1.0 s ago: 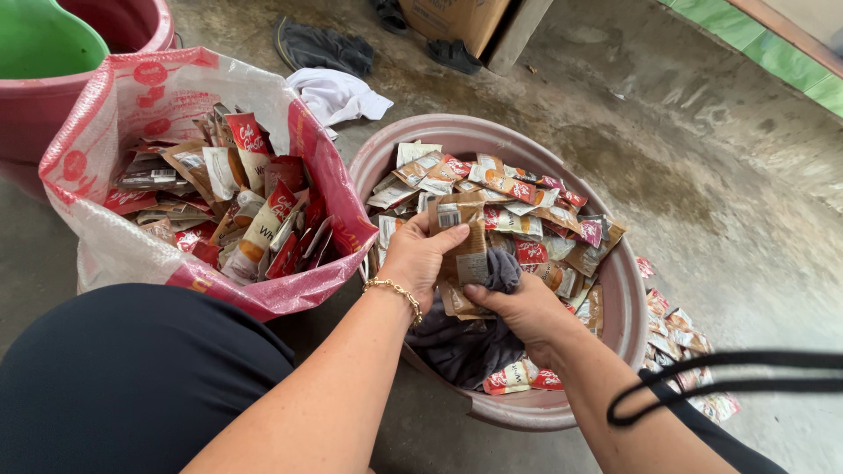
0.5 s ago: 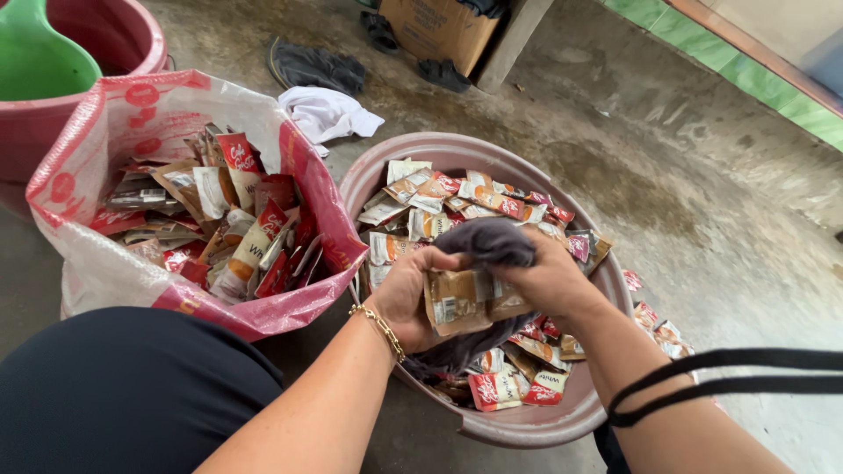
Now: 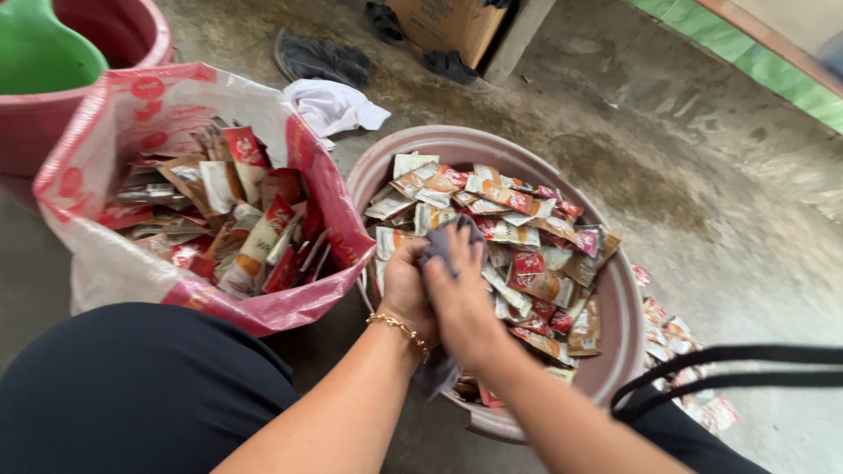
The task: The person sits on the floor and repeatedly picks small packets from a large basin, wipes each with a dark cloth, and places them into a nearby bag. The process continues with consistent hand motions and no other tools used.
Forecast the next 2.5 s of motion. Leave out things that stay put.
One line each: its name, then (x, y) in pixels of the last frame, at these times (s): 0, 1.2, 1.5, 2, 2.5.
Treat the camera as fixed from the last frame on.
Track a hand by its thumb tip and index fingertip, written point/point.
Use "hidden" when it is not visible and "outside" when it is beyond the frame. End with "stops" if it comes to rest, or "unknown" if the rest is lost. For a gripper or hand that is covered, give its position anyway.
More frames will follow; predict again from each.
dark grey cloth: (445, 253) (465, 297) (432, 279) (431, 275) (470, 281)
left hand: (432, 240)/(458, 231) (409, 236)/(481, 248) (384, 221)/(461, 232) (383, 221)/(458, 225) (405, 210)/(450, 221)
right hand: (444, 263)/(451, 236) (468, 237)/(457, 242) (439, 284)/(437, 268) (441, 272)/(430, 263) (462, 261)/(451, 260)

